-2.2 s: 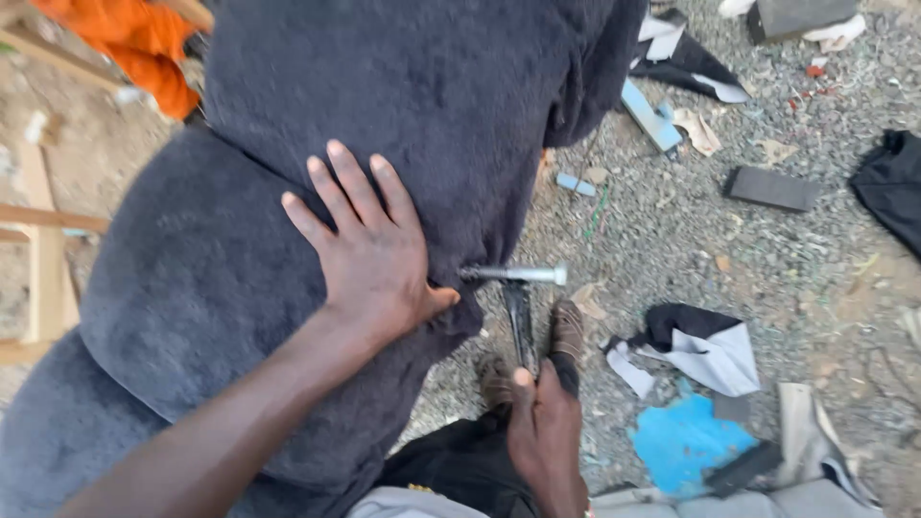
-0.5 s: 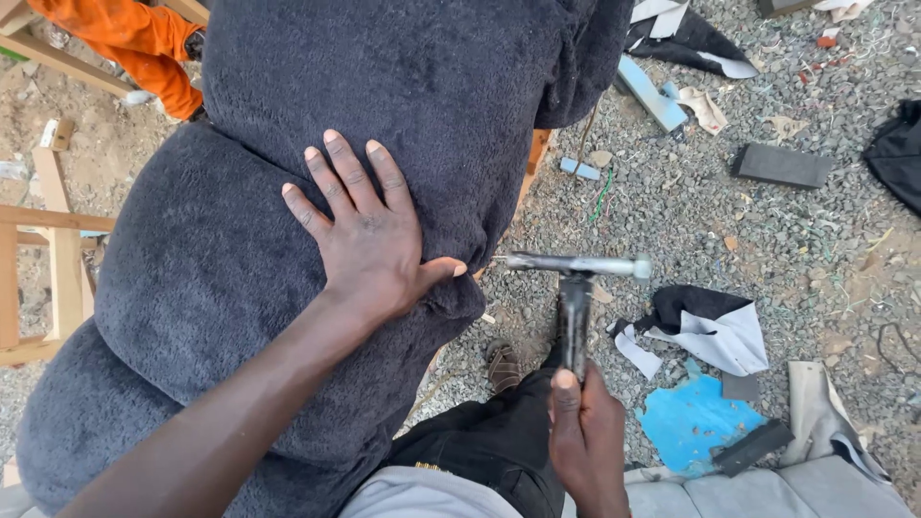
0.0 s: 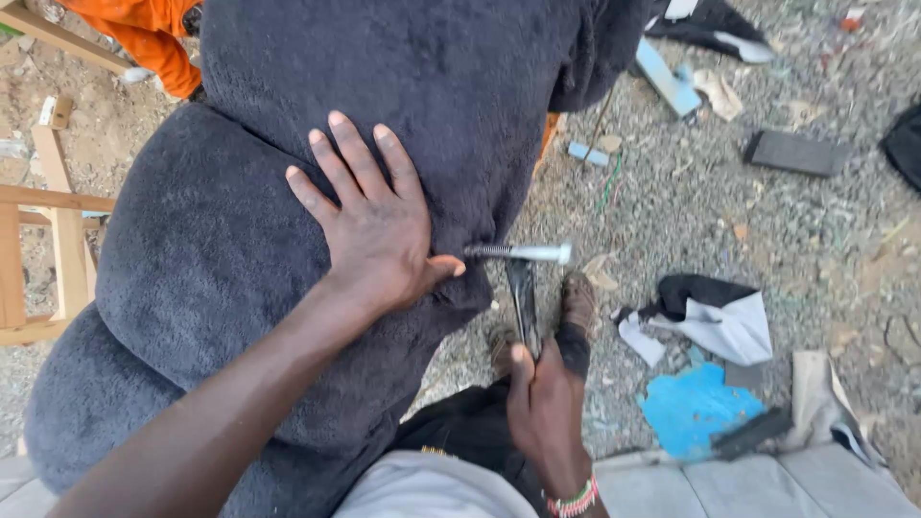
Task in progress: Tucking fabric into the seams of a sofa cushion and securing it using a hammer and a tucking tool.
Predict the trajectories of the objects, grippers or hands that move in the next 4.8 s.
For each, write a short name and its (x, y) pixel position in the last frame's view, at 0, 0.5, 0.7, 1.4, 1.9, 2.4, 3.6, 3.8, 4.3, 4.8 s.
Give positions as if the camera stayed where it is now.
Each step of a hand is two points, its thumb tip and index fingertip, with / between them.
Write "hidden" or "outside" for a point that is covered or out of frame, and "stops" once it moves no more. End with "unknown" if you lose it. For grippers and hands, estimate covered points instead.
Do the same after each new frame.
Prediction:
metal hammer with bolt head: (522, 295) (518, 314) (682, 344) (680, 443) (606, 308) (567, 235) (226, 343) (216, 357) (191, 399) (191, 399)
left hand: (464, 279)/(379, 138) (451, 283)/(373, 141) (452, 283)/(375, 137) (481, 316)/(499, 270) (441, 267)/(429, 265) (479, 267)/(467, 256) (205, 284)/(228, 311) (179, 325)/(180, 372) (402, 244)/(394, 236) (408, 240)/(395, 239)
right hand: (539, 381)/(524, 357) (515, 368)/(510, 369) (573, 368)/(552, 365) (608, 510)/(565, 500) (504, 378)/(528, 368) (472, 268)/(508, 269) (416, 247)/(427, 227) (413, 245)/(408, 241) (426, 243)/(416, 234) (430, 234)/(428, 212)

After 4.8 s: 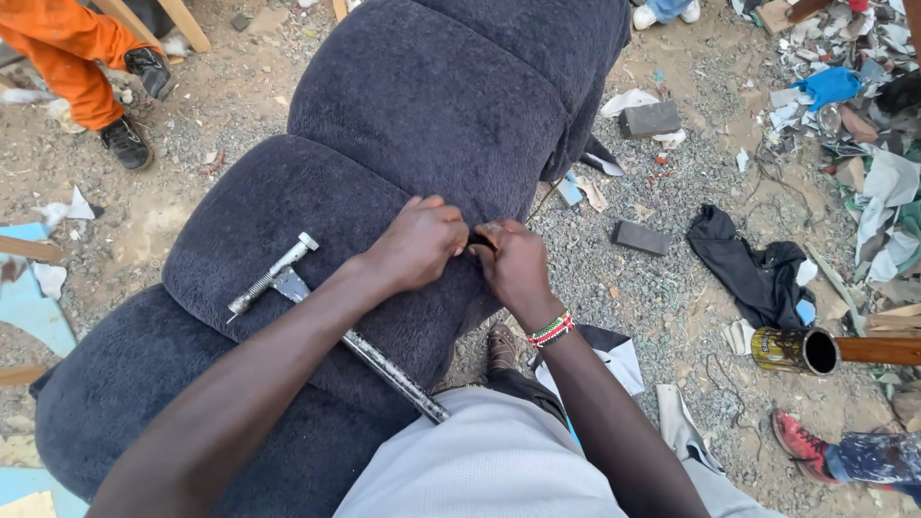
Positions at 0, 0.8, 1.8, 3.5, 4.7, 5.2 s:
metal hammer with bolt head: (350, 340) (350, 340) (350, 340) (350, 340) (650, 426) (586, 303)
left hand: (465, 249)/(454, 248) (469, 271)/(466, 247) (475, 236)/(464, 236) (462, 257)/(465, 266) (478, 277)/(478, 272) (476, 286)/(475, 259)
right hand: (473, 248)/(472, 233) (481, 246)/(475, 238) (473, 254)/(472, 258) (475, 273)/(466, 266) (628, 501)/(612, 459) (586, 379)/(588, 411)

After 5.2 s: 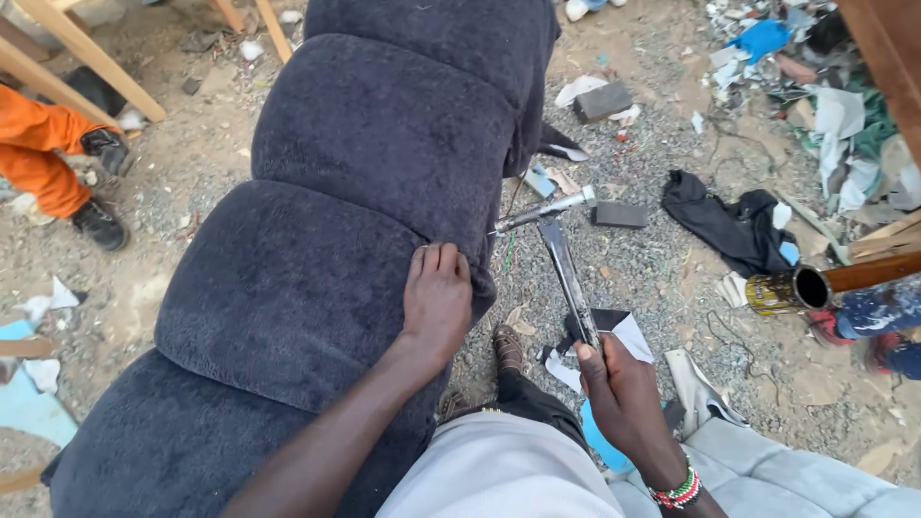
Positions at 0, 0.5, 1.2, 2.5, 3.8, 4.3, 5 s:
metal hammer with bolt head: (566, 273) (545, 265) (374, 179) (449, 27) hidden hidden (443, 138)
left hand: (463, 283)/(457, 258) (459, 282)/(458, 258) (459, 230)/(459, 258) (426, 239)/(454, 272) (438, 254)/(445, 273) (449, 249)/(450, 266) (445, 259)/(447, 270)
right hand: (583, 347)/(592, 377) (557, 337)/(553, 343) (430, 220)/(415, 181) (476, 2)/(486, 21) unknown

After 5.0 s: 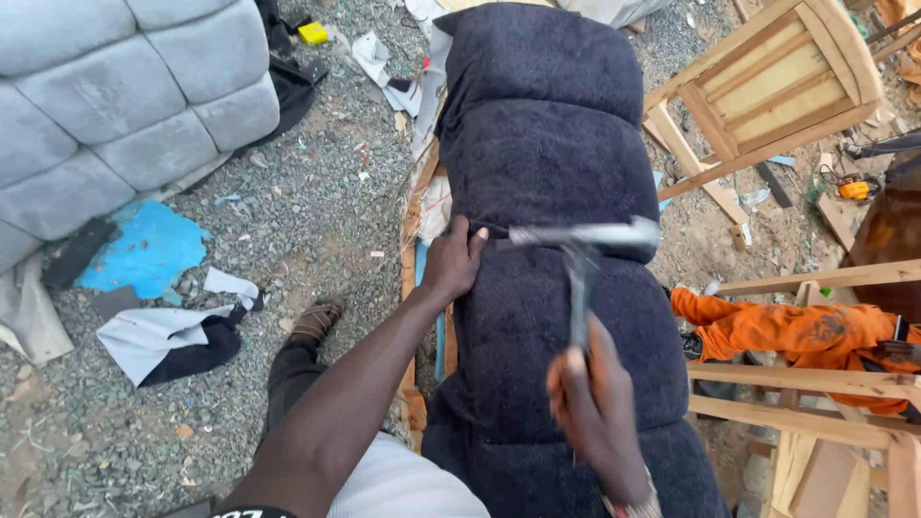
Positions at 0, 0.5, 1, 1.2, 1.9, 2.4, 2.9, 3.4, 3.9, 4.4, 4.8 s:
metal hammer with bolt head: (580, 295) (512, 268) (520, 275) (516, 285) (602, 407) (600, 394) (599, 355) (619, 362) stops
left hand: (486, 231)/(471, 237) (482, 237)/(469, 237) (478, 234)/(466, 238) (479, 235)/(466, 241) (445, 204)/(432, 210) (468, 217)/(480, 209) (493, 249)/(461, 225) (466, 213)/(460, 229) (461, 221)/(457, 221) (457, 218)/(457, 215) (459, 214)/(461, 212)
right hand: (570, 344)/(569, 306) (527, 320)/(538, 288) (540, 321)/(552, 280) (532, 332)/(543, 299) (585, 424)/(580, 400) (580, 417)/(578, 389) (584, 416)/(585, 400) (655, 332)/(678, 313) (586, 171)/(628, 129) (454, 243)/(502, 175) (474, 293)/(523, 248)

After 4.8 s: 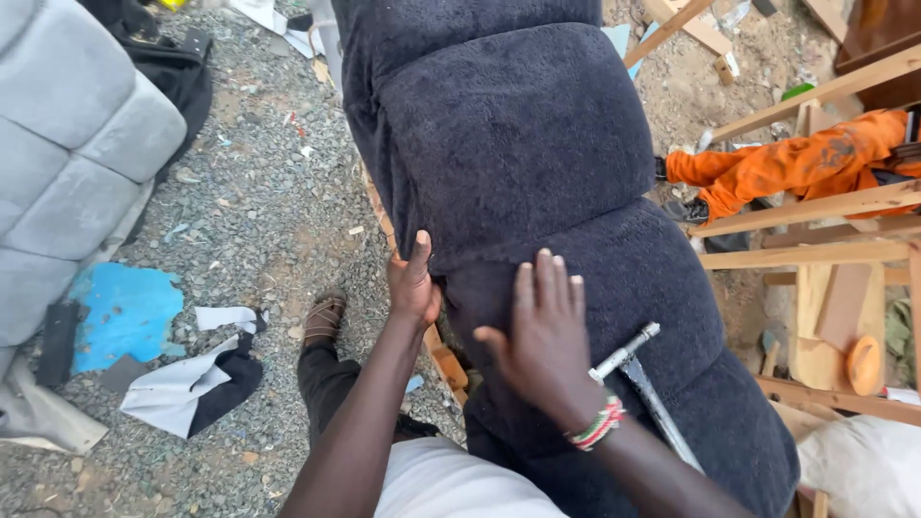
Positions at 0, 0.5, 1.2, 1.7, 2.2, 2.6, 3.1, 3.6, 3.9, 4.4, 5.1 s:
left hand: (425, 237)/(426, 229) (419, 238)/(424, 234) (456, 263)/(437, 250) (459, 262)/(396, 224) (496, 265)/(487, 258) (487, 274)/(482, 282) (421, 255)/(423, 257) (411, 226)/(432, 255) (410, 231)/(431, 256) (410, 237)/(432, 253) (412, 221)/(441, 226)
right hand: (472, 334)/(510, 265) (478, 325)/(505, 263) (554, 235)/(558, 218) (508, 264)/(538, 157) (506, 265)/(531, 165) (579, 113)/(616, 58) (525, 198)/(561, 108) (465, 315)/(485, 189) (472, 357)/(454, 247) (437, 324)/(456, 230) (475, 318)/(493, 260)

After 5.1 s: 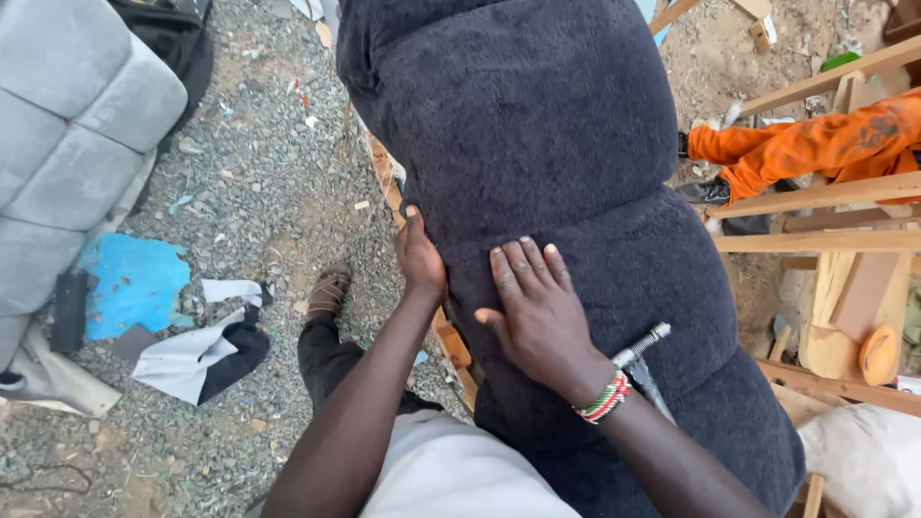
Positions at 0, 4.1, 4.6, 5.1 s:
metal hammer with bolt head: (651, 391) hidden outside (695, 492)
left hand: (410, 201)/(441, 207) (475, 225)/(467, 227) (498, 217)/(478, 220) (534, 248)/(441, 241)

